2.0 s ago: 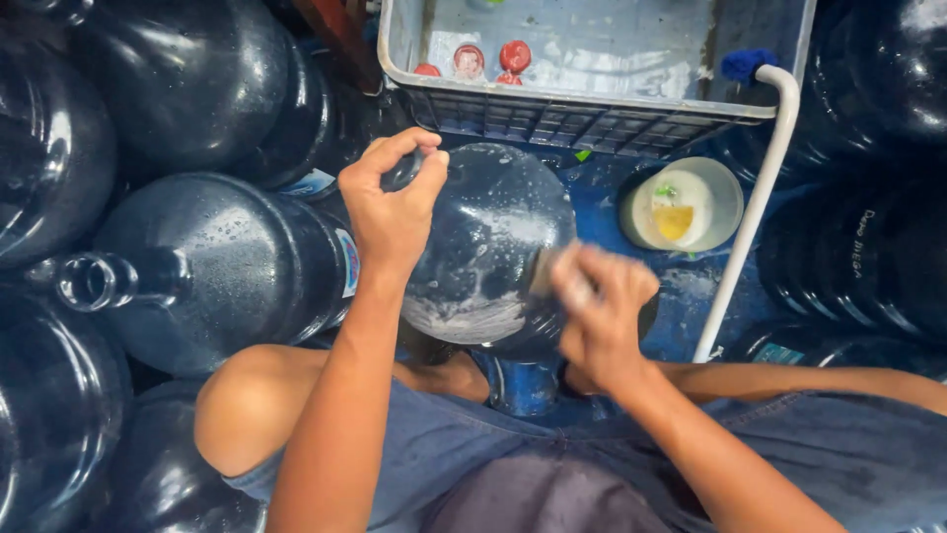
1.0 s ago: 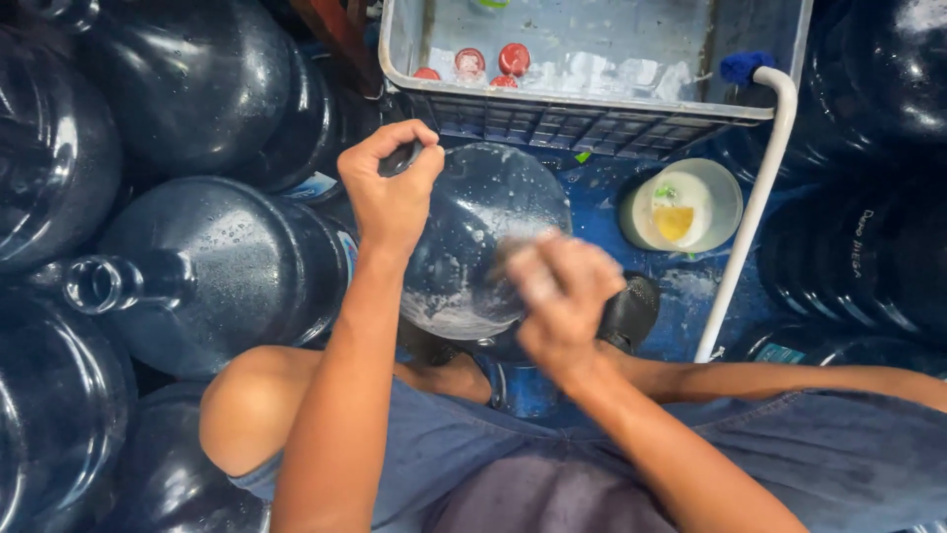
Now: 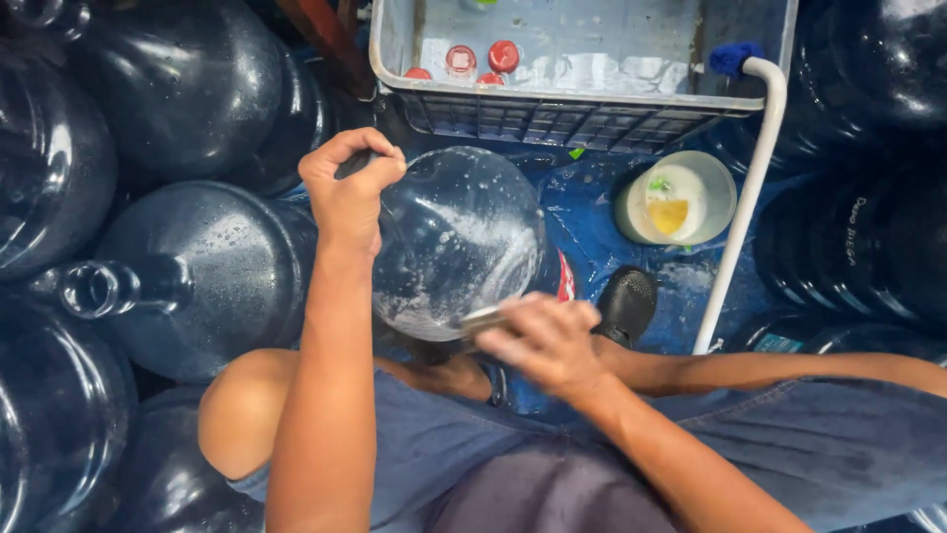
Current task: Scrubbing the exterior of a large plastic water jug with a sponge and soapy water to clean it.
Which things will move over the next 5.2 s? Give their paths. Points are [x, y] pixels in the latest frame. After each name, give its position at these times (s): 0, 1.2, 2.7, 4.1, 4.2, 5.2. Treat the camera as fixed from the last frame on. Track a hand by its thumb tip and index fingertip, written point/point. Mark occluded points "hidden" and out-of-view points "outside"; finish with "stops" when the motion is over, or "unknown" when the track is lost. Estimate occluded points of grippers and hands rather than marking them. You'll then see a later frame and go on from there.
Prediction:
large blue water jug with red label: [459, 246] [478, 240] [474, 244] [470, 254] [468, 255] [466, 264]
gray-brown scrubbing sponge: [482, 321] [464, 321] [535, 260] [548, 240] [559, 219] [521, 282]
left hand: [411, 164]/[397, 156] [431, 197]/[402, 181] [416, 201]/[389, 184] [418, 178]/[402, 161] [414, 176]/[398, 158] [419, 200]/[391, 171]
right hand: [508, 362]/[462, 336] [536, 373]/[474, 310] [568, 291]/[550, 257] [552, 326]/[512, 284] [562, 252]/[562, 219] [544, 326]/[497, 301]

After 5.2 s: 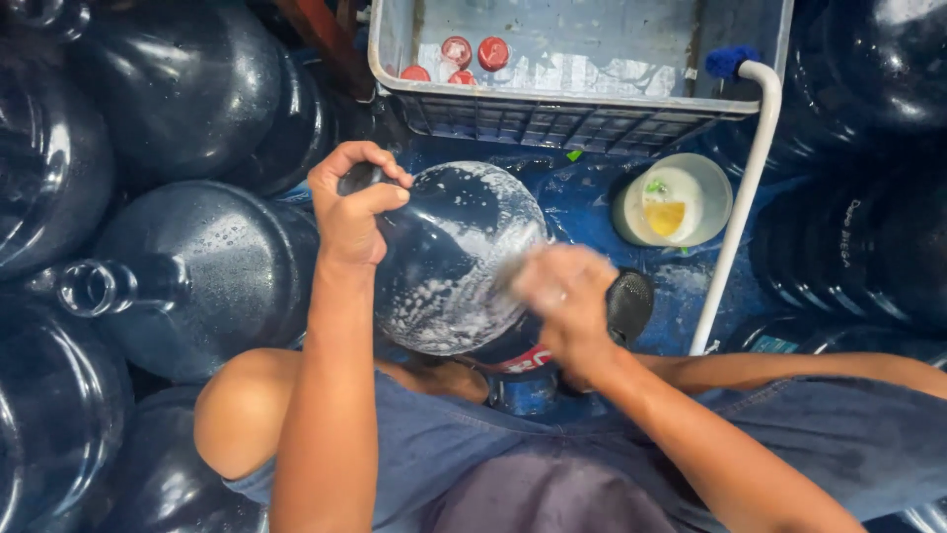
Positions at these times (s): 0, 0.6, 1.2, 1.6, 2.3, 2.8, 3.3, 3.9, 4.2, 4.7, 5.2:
large blue water jug with red label: [459, 261] [470, 271] [481, 267] [481, 266] [479, 270] [496, 261] [470, 249] [462, 250] [467, 251] [480, 246] [469, 240]
gray-brown scrubbing sponge: [512, 277] [495, 208] [515, 181] [504, 213] [496, 248] [408, 329] [536, 291] [509, 274] [566, 221] [448, 308] [497, 315]
left hand: [410, 197]/[382, 168] [467, 177]/[453, 181] [474, 169]/[459, 173] [484, 175]/[464, 167] [482, 175]/[462, 163] [478, 190]/[463, 184] [421, 156]/[390, 121] [414, 170]/[387, 140] [428, 201]/[403, 160] [445, 195]/[423, 160] [410, 184]/[384, 146]
right hand: [536, 320]/[489, 296] [509, 256]/[497, 202] [537, 227]/[499, 190] [542, 258]/[503, 207] [528, 282]/[489, 243] [407, 366]/[430, 303] [540, 322]/[515, 307] [555, 286]/[534, 262] [566, 253]/[568, 223] [515, 327]/[453, 293] [522, 342]/[485, 316]

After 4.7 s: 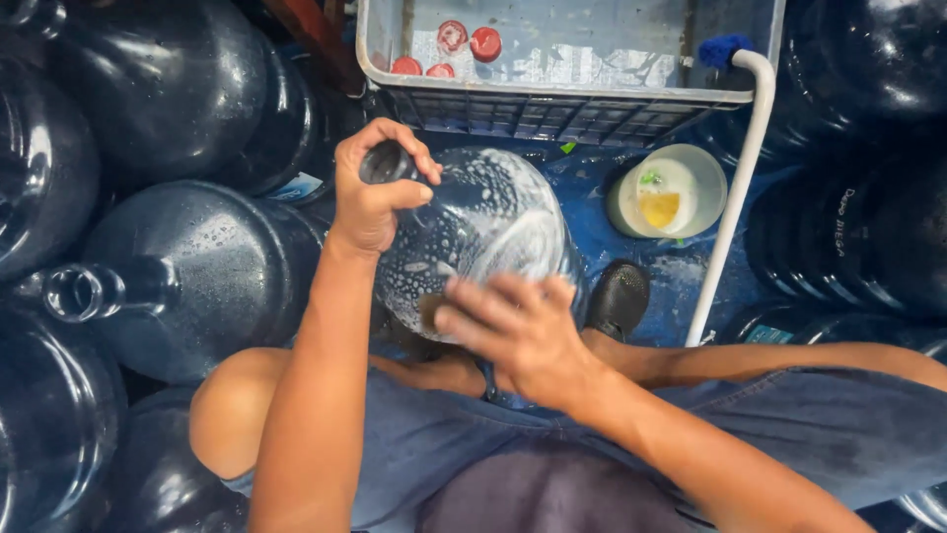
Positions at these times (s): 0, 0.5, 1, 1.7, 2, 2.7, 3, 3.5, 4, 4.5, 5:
large blue water jug with red label: [471, 247] [460, 241] [453, 258] [461, 260] [453, 259] [451, 252] [451, 256] [448, 251] [448, 252] [453, 260] [464, 234]
gray-brown scrubbing sponge: [436, 312] [488, 318] [548, 234] [531, 192] [536, 244] [485, 227] [491, 273] [547, 217] [502, 292] [484, 154] [647, 184]
left hand: [434, 196]/[411, 160] [399, 184]/[372, 146] [393, 212]/[377, 163] [409, 183]/[375, 141] [399, 185]/[364, 141] [414, 234]/[399, 189] [405, 232]/[392, 187] [387, 227]/[374, 180] [387, 229]/[379, 185] [409, 238]/[403, 198] [392, 197]/[369, 157]
right hand: [504, 331]/[442, 297] [514, 345]/[476, 318] [556, 280]/[543, 250] [562, 231]/[512, 208] [536, 273]/[521, 246] [526, 295]/[477, 249] [544, 285]/[483, 268] [552, 260]/[548, 231] [538, 308]/[518, 283] [516, 174]/[476, 148] [663, 218]/[646, 178]

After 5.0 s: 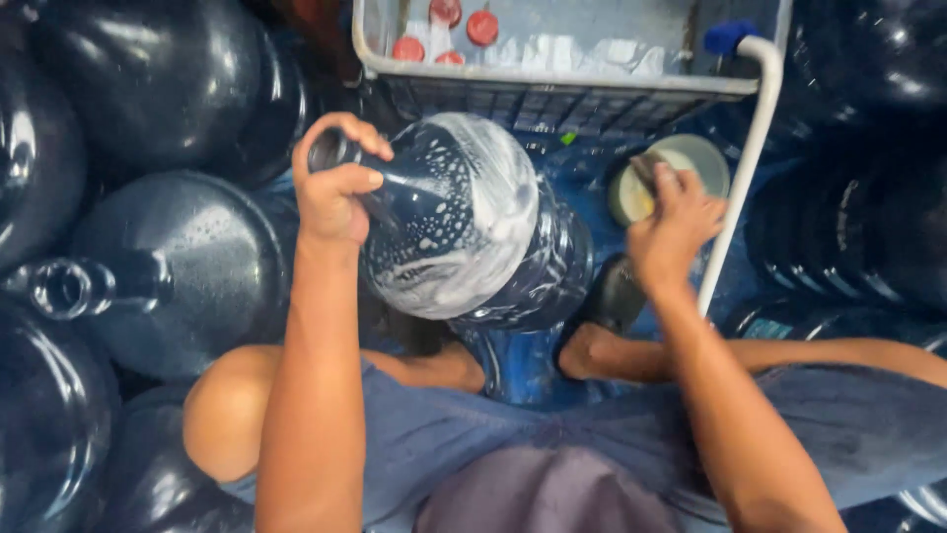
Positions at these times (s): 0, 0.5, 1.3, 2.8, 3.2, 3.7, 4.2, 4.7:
large blue water jug with red label: [462, 225] [472, 207] [472, 190] [445, 198] [438, 201] [442, 202] [443, 207] [454, 217]
gray-brown scrubbing sponge: [647, 172] [656, 170] [667, 168] [529, 233] [534, 189] [561, 212] [549, 233] [532, 220]
left hand: [387, 187]/[362, 146] [374, 212]/[340, 160] [383, 196]/[339, 144] [328, 146]/[278, 153] [335, 140]/[292, 137] [337, 140]/[297, 137] [354, 144]/[316, 131] [382, 145]/[350, 127]
right hand: [664, 207]/[646, 166] [641, 208]/[659, 202] [667, 191]/[674, 188] [526, 266]/[531, 214] [531, 225]/[540, 177] [550, 241]/[560, 202] [545, 257]/[560, 224] [538, 253]/[553, 208]

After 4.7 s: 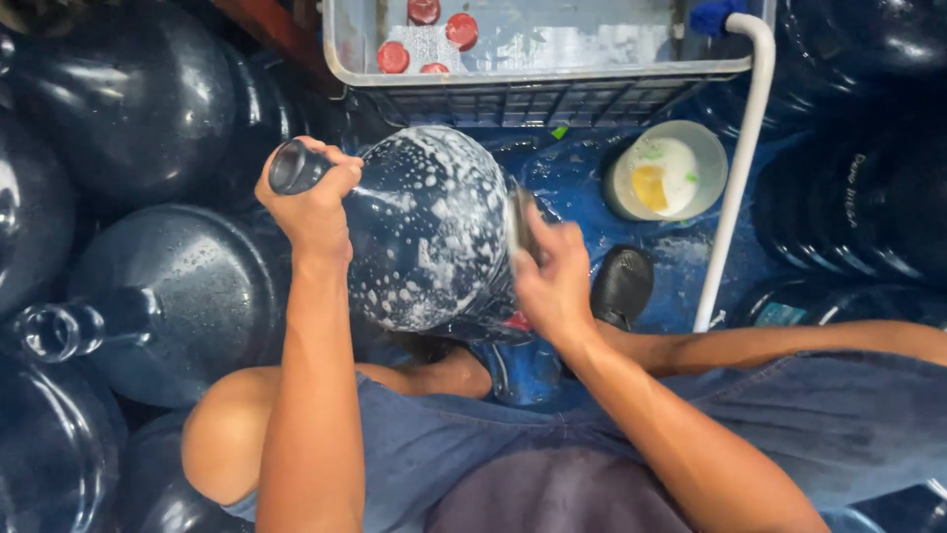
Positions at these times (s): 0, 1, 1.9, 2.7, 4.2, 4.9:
large blue water jug with red label: [436, 232] [427, 227] [427, 214] [428, 211] [423, 208] [425, 217]
gray-brown scrubbing sponge: [521, 227] [537, 221] [501, 203] [481, 251] [490, 255] [566, 237]
left hand: [358, 167]/[323, 152] [342, 168]/[303, 148] [330, 156]/[291, 148] [306, 162]/[262, 164] [292, 157]/[250, 161] [306, 165]/[269, 167]
right hand: [529, 260]/[541, 213] [534, 247]/[541, 202] [503, 241]/[517, 192] [455, 276]/[486, 223] [515, 292]/[488, 251] [561, 246]/[582, 220]

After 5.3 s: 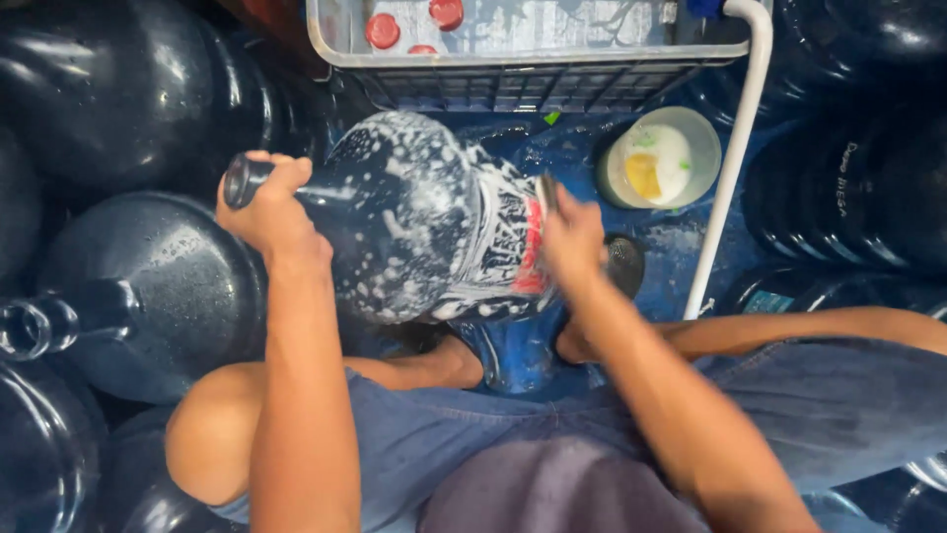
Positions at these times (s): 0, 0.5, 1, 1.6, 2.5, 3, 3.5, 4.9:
large blue water jug with red label: [420, 219] [429, 214] [422, 216] [424, 198] [423, 194] [418, 195] [424, 206] [406, 231]
gray-brown scrubbing sponge: [547, 200] [607, 164] [656, 154] [489, 153] [490, 232] [517, 180] [482, 191] [492, 198]
left hand: [308, 168]/[265, 166] [325, 219]/[273, 179] [301, 172]/[254, 165] [321, 178]/[277, 171] [307, 176]/[268, 172] [312, 181]/[268, 170] [328, 185]/[283, 161] [323, 170]/[280, 159]
right hand: [542, 222]/[540, 195] [614, 187]/[614, 151] [653, 175]/[656, 169] [492, 188]/[502, 145] [484, 249]/[487, 213] [522, 213]/[513, 181] [513, 223]/[498, 190] [512, 237]/[507, 193]

